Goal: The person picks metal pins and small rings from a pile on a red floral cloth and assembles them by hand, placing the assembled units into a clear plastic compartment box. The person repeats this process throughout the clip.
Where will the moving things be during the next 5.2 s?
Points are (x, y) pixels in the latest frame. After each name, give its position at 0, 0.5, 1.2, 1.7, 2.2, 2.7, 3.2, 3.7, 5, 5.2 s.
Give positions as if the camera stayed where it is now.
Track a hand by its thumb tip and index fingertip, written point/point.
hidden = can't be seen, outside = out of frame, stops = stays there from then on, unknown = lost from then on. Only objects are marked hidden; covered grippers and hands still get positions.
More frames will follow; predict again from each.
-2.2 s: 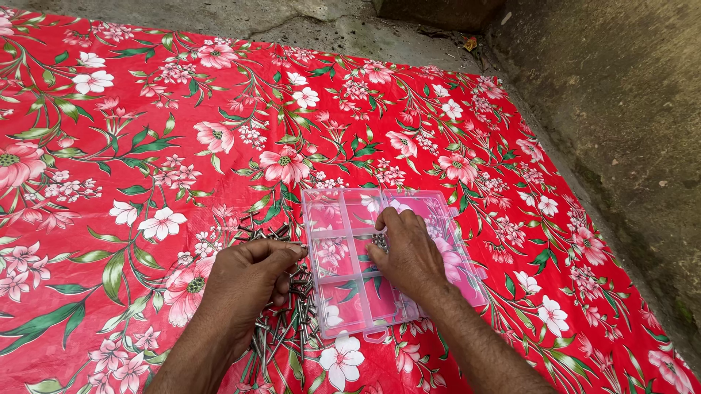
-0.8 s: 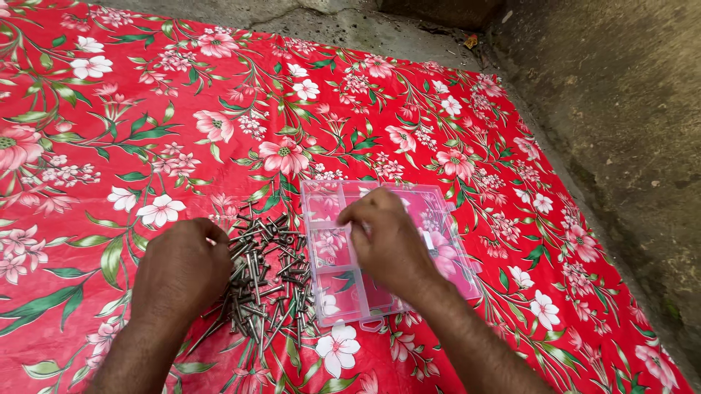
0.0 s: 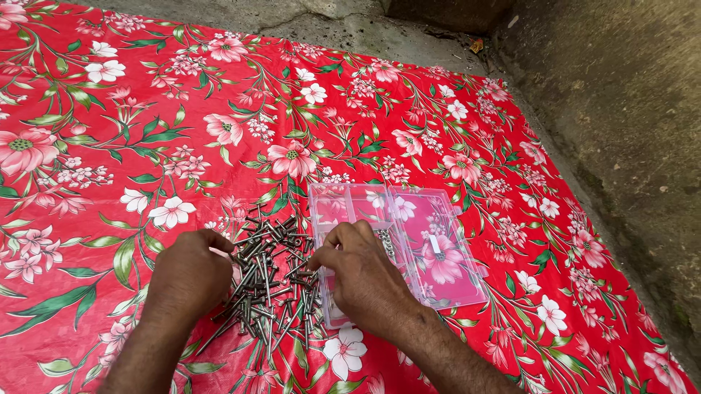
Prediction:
clear plastic compartment box: (393, 252) (393, 252) (393, 252) (398, 251) (407, 246) (407, 246) (401, 251) (398, 255) stops
pile of metal pins: (269, 282) (273, 278) (278, 279) (274, 276) (253, 277) (262, 268) (262, 270) (262, 281) (264, 279) (274, 276)
left hand: (221, 260)/(227, 252) (253, 278)/(247, 240) (314, 315)/(311, 262) (282, 275)/(277, 253) (325, 292)/(323, 254) (313, 294)/(316, 288) (282, 269)/(282, 263) (259, 258)/(269, 248) (300, 297)/(297, 270) (285, 271)/(277, 260)
right hand: (337, 279)/(315, 272) (350, 267)/(323, 260) (350, 264)/(327, 258) (329, 282)/(333, 261) (346, 271)/(349, 248) (341, 272)/(341, 251) (328, 277)/(329, 255) (334, 271)/(336, 266) (328, 284)/(336, 291) (325, 280)/(336, 284)

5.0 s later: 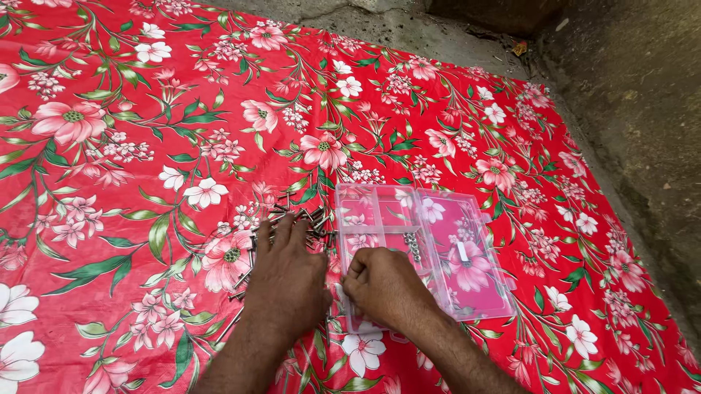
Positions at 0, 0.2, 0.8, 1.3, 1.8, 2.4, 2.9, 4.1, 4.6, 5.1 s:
pile of metal pins: (285, 268) (295, 266) (292, 268) (301, 271) stops
left hand: (319, 290)/(317, 263) (306, 263)/(298, 251) (285, 267)/(291, 247) (299, 261)/(299, 241) (299, 262)/(300, 248) (299, 262)/(298, 253) (320, 226)/(314, 226) (336, 235)/(338, 235) (336, 234)/(337, 234) (331, 237)/(329, 233)
right hand: (347, 280)/(355, 288) (344, 276)/(354, 280) (337, 272)/(342, 271) (335, 272)/(340, 271) (334, 275)/(337, 273) (334, 275)/(337, 271) (343, 248)/(343, 222) (351, 247)/(345, 234) stops

